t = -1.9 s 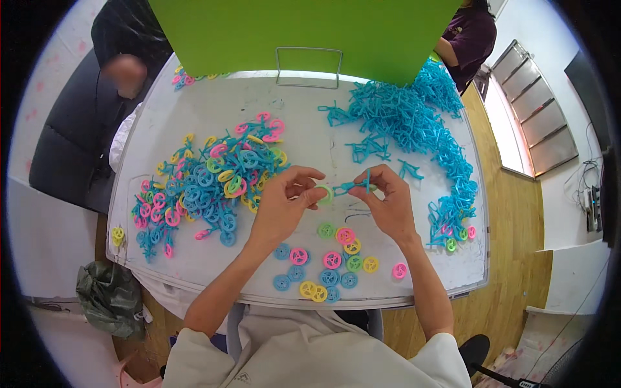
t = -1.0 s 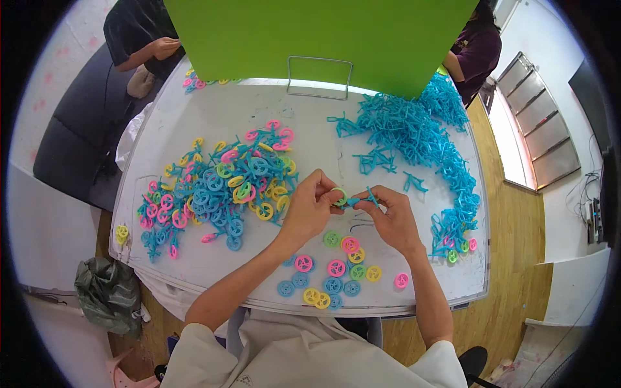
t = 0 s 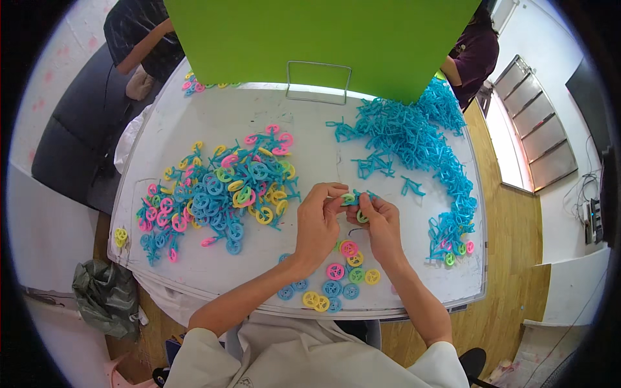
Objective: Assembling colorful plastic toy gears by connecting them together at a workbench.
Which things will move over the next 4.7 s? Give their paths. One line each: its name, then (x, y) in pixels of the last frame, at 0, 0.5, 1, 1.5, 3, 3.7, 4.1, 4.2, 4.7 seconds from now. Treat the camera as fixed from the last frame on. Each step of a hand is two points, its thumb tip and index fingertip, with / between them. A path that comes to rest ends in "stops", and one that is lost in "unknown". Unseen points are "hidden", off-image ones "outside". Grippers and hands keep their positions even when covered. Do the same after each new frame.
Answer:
teal toy bicycle frame with green rear wheel: (361, 200) (366, 200) (295, 179) (278, 223) stops
green toy wheel: (348, 199) (347, 201) (326, 204) (304, 208) stops
teal toy bicycle frame: (411, 186) (411, 186) (415, 186) (392, 189) (357, 202) (353, 210) stops
pink toy wheel: (348, 248) (348, 248) (348, 248) (350, 248) (341, 202) stops
left hand: (336, 196)/(342, 192) (341, 199)/(346, 196) (308, 187)/(315, 180) (352, 251)/(353, 243) (337, 197)/(343, 194) stops
right hand: (363, 194)/(353, 202) (359, 200)/(359, 199) (405, 186)/(418, 177) (382, 189)/(383, 191) (355, 208)/(358, 193) (350, 204)/(354, 205) (351, 206)/(354, 201) stops

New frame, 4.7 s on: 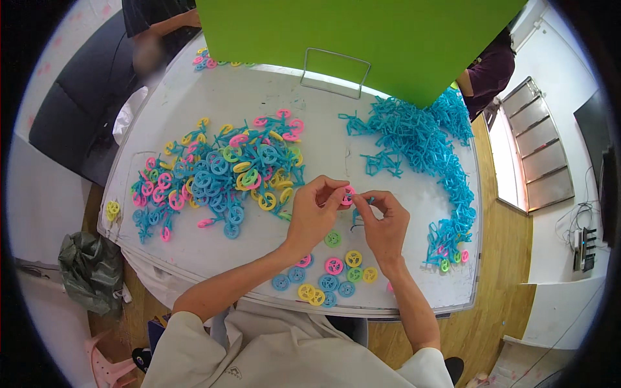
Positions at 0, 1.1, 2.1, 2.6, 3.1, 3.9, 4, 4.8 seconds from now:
teal toy bicycle frame: (361, 206) (376, 194) (365, 185) (361, 201) (364, 199) (363, 201) stops
pink toy wheel: (346, 195) (361, 194) (380, 188) (380, 203) (376, 207) (366, 222) (366, 222) (376, 218)
pink toy wheel: (303, 260) (305, 260) (343, 188) (344, 194) (347, 193) (350, 201) stops
left hand: (343, 190)/(348, 187) (303, 267)/(308, 252) (346, 183)/(345, 184) (347, 192)/(344, 192) (342, 193)/(350, 185) (336, 200)/(349, 190) (336, 200)/(350, 191) (340, 196)/(346, 195)
right hand: (356, 200)/(361, 196) (371, 195)/(366, 182) (365, 203)/(371, 173) (357, 209)/(361, 195) (357, 205)/(359, 201) (364, 201)/(358, 204) (364, 199)/(359, 204) (359, 203)/(364, 211)

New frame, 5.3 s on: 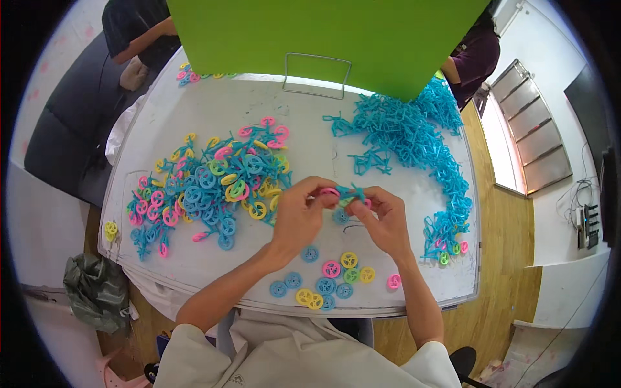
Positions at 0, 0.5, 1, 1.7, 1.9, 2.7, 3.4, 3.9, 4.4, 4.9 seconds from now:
teal toy bicycle frame: (351, 194) (298, 176) (301, 182) stops
pink toy wheel: (366, 204) (338, 200) (309, 197) stops
pink toy wheel: (329, 195) (292, 176) (287, 184) stops
teal toy bicycle frame: hidden (378, 162) (401, 170) (357, 190) (361, 194) (352, 206) (353, 202) (346, 207) (343, 215) (367, 190)
blue toy wheel: (341, 216) (341, 216) (350, 216) (341, 197) (343, 199) (335, 202) (338, 195) (337, 197) (338, 205) (378, 191)
blue toy wheel: (309, 253) (309, 253) (309, 253) (309, 253) (309, 253) (309, 253) (309, 253) (309, 253) (309, 253) (317, 229)
left hand: (328, 196)/(333, 187) (303, 189)/(312, 173) (347, 222)/(349, 210) (335, 194)/(337, 191) (337, 200)/(338, 194) (326, 199)/(327, 197) (331, 194)/(337, 186) (330, 197)/(337, 187) (332, 199)/(340, 190) (328, 238)/(326, 227)
right hand: (353, 205)/(351, 197) (370, 176)/(371, 162) (406, 166)/(399, 164) (358, 193)/(357, 185) (353, 196)/(353, 194) (347, 199)/(346, 194) (351, 202)/(352, 194) (345, 202)/(349, 197) (349, 219)/(343, 204) (365, 197)/(366, 185)

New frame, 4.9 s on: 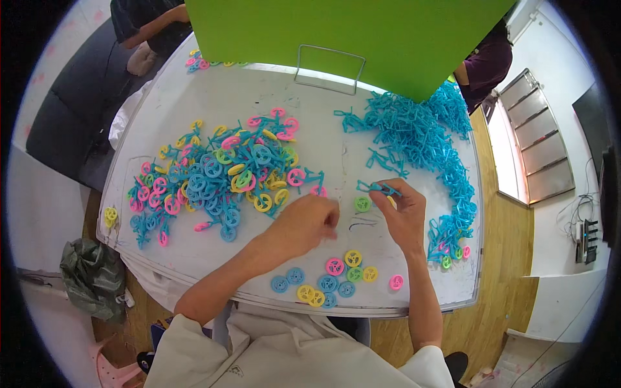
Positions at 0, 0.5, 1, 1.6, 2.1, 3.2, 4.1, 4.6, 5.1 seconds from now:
teal toy bicycle frame: (376, 188) (356, 205) (363, 200) (361, 201) (361, 199) (335, 173) stops
blue toy wheel: (324, 226) (335, 199) (347, 201) (344, 199) (344, 199) hidden hidden hidden hidden
teal toy bicycle frame: (391, 166) (391, 166) (391, 166) (391, 166) (391, 166) (362, 196) (374, 200) (370, 200) (376, 195)
green toy wheel: (362, 204) (362, 204) (362, 204) (362, 204) (362, 204) (362, 204) (351, 190) (349, 196) (356, 191)
left hand: (333, 235)/(332, 223) (336, 194)/(331, 193) (336, 198)/(346, 195) (334, 195)/(345, 189) (338, 195)/(342, 192) (340, 198)/(353, 188) (353, 193)/(348, 188) (349, 196)/(347, 194) (349, 188)/(361, 179)
right hand: (374, 195)/(375, 183) (358, 211)/(358, 202) (358, 205)/(359, 202) (356, 199)/(351, 201) (356, 199)/(358, 199) (373, 206)/(368, 188) (372, 204)/(374, 199) (365, 207)/(367, 204) (366, 198)/(366, 198)

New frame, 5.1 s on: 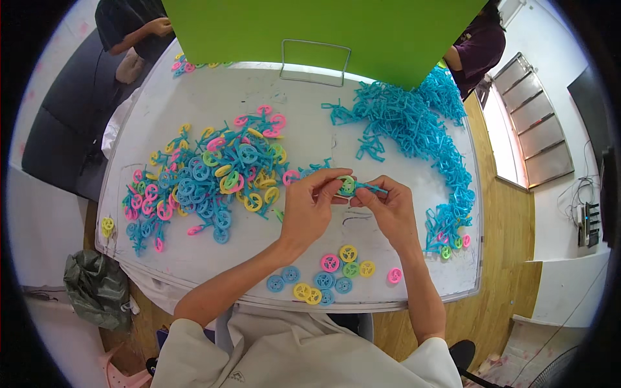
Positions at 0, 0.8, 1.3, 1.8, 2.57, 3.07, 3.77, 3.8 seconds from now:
teal toy bicycle frame: (367, 188) (364, 188) (364, 177) (406, 173) (362, 189) (356, 204) (354, 196) (354, 196)
green toy wheel: (346, 185) (346, 189) (351, 182) hidden hidden (355, 224) (351, 215) (350, 216)
green toy wheel: (350, 270) (350, 270) (350, 270) (354, 270) (339, 189) stops
left hand: (339, 182)/(351, 172) (333, 188)/(346, 179) (336, 187)/(344, 179) (352, 270)/(355, 261) (341, 187)/(340, 184) (332, 188)/(332, 184) (330, 187)/(338, 178) (329, 187)/(337, 179)
right hand: (358, 191)/(357, 191) (359, 186)/(354, 192) (361, 181)/(360, 172) (394, 168)/(387, 157) (351, 196)/(352, 186) (346, 196)/(353, 175) (351, 192)/(351, 188) (349, 192)/(349, 188)

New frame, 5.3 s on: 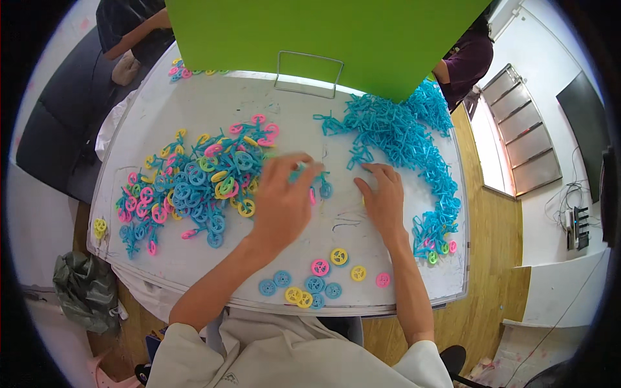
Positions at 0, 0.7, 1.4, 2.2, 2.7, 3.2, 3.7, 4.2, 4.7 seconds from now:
teal toy bicycle frame: (360, 158) (340, 179) (372, 178) (352, 192) (348, 194) (345, 200) (341, 203) stops
yellow toy wheel: (339, 256) (339, 256) (344, 236) (328, 191) (324, 189) (324, 195) (326, 190) (332, 192) (327, 200)
left hand: (306, 187)/(318, 170) (326, 187)/(326, 171) (343, 239)/(341, 231) (326, 187)/(326, 184) (325, 185)/(326, 188) (322, 191)/(321, 193) (323, 190)/(323, 185) (324, 193)/(329, 187) (325, 195)/(334, 189)
right hand: (366, 179)/(369, 165) (345, 194)/(347, 183) (369, 183)/(365, 178) (349, 199)/(349, 189) (344, 197)/(346, 190) (337, 203)/(340, 195) (338, 204)/(341, 191) (346, 195)/(346, 192) (340, 204)/(341, 196)

